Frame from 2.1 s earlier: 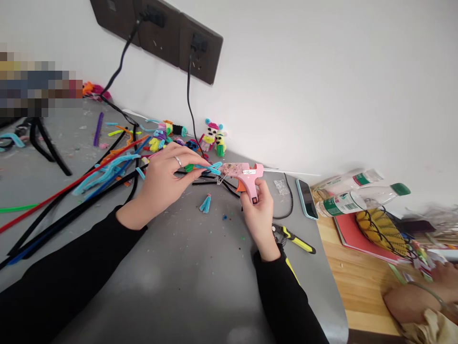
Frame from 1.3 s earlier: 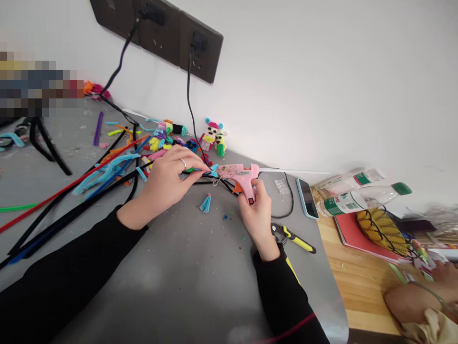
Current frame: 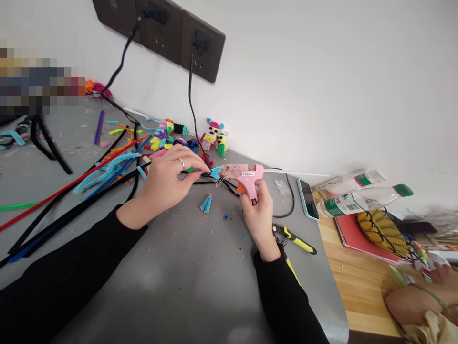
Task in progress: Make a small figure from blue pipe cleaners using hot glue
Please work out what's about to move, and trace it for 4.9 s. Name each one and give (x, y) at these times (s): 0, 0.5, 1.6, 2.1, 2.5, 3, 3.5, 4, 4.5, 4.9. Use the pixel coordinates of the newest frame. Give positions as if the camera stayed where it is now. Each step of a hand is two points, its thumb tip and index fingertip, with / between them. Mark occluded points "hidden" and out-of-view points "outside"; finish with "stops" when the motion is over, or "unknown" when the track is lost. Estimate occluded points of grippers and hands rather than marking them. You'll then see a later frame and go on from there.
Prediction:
left hand: (202, 165)/(207, 175) (200, 165)/(207, 174) (197, 167)/(205, 174) (196, 167)/(204, 174) (204, 167)/(210, 163) (204, 163)/(205, 170) (201, 163)/(201, 168) (204, 164)/(204, 173) (205, 164)/(205, 173) (204, 164)/(207, 166)

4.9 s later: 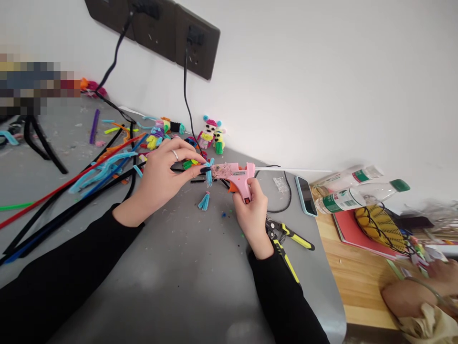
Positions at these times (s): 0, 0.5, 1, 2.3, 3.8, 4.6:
pink hot glue gun: (238, 176) (239, 176) (244, 173) (255, 168) (252, 174) (250, 176)
small bent blue pipe cleaner piece: (209, 173) (209, 174) (218, 168) (231, 159) (229, 166) (226, 168)
small folded blue pipe cleaner bundle: (204, 201) (204, 201) (204, 201) (204, 201) (207, 173) (201, 171)
left hand: (201, 162)/(204, 164) (201, 163)/(200, 167) (197, 153)/(193, 141) (194, 162)/(201, 160) (209, 171)/(208, 168) (205, 169)/(198, 167)
right hand: (237, 195)/(241, 191) (238, 195)/(242, 191) (240, 193)/(244, 191) (246, 187)/(250, 185) (248, 184)/(246, 183) (245, 184)/(244, 185)

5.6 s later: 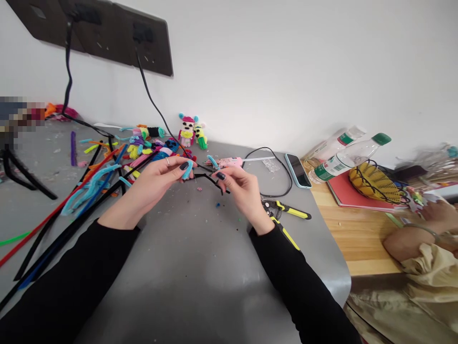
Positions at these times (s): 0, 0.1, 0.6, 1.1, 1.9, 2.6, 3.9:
small folded blue pipe cleaner bundle: (188, 170) (178, 162) (171, 154) (204, 180) (205, 183) (206, 185) (207, 181)
left hand: (192, 168)/(191, 164) (182, 158)/(180, 155) (174, 151)/(166, 146) (204, 180)/(206, 176) (201, 179)/(203, 188) (203, 181)/(201, 191) (198, 177)/(198, 184)
right hand: (218, 170)/(212, 179) (234, 160)/(227, 167) (250, 159)/(260, 146) (204, 183)/(204, 182) (206, 184)/(205, 192) (207, 182)/(208, 194) (209, 183)/(204, 184)

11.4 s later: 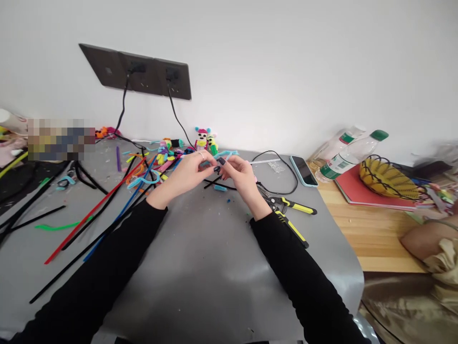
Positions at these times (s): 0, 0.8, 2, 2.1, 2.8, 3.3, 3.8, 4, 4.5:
long light blue pipe cleaner: (225, 155) (217, 153) (235, 152) (233, 151) (212, 166) (212, 171) (212, 166) stops
left hand: (213, 167)/(214, 167) (209, 158)/(209, 157) (165, 140)/(166, 141) (153, 136)/(143, 127) (207, 160)/(202, 175) (207, 165)/(198, 179) (206, 157)/(202, 179) (202, 156)/(206, 178) (203, 157)/(202, 175)
right hand: (219, 159)/(221, 166) (215, 164)/(218, 160) (248, 149)/(246, 155) (245, 149)/(243, 155) (224, 154)/(224, 170) (221, 160)/(224, 167) (226, 155)/(228, 161) (226, 156)/(228, 158) (228, 154)/(222, 165)

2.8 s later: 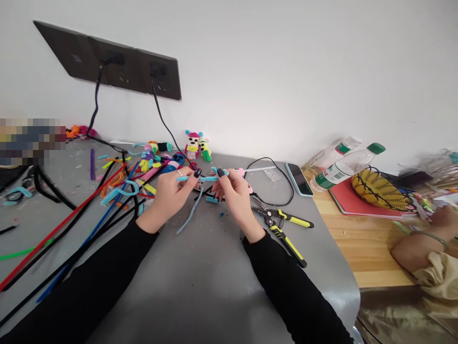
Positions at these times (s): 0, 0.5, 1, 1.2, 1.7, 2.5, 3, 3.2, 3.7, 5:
long light blue pipe cleaner: (205, 179) (204, 184) (205, 180) (204, 180) (207, 177) (207, 175) (200, 188) (200, 191) (203, 194) (208, 199)
left hand: (198, 172)/(192, 189) (198, 177)/(187, 193) (198, 171)/(193, 194) (193, 172)/(197, 193) (194, 168)/(192, 189) (200, 169)/(197, 170) (205, 174)/(203, 189) (206, 175)/(203, 190) (210, 178)/(202, 192) (202, 182)/(208, 183)
right hand: (218, 168)/(218, 183) (215, 174)/(218, 180) (222, 170)/(222, 173) (221, 170)/(222, 170) (224, 168)/(216, 177) (212, 176)/(216, 173) (215, 175)/(215, 175) (213, 176)/(214, 175) (214, 174)/(214, 174) (208, 180)/(214, 186)

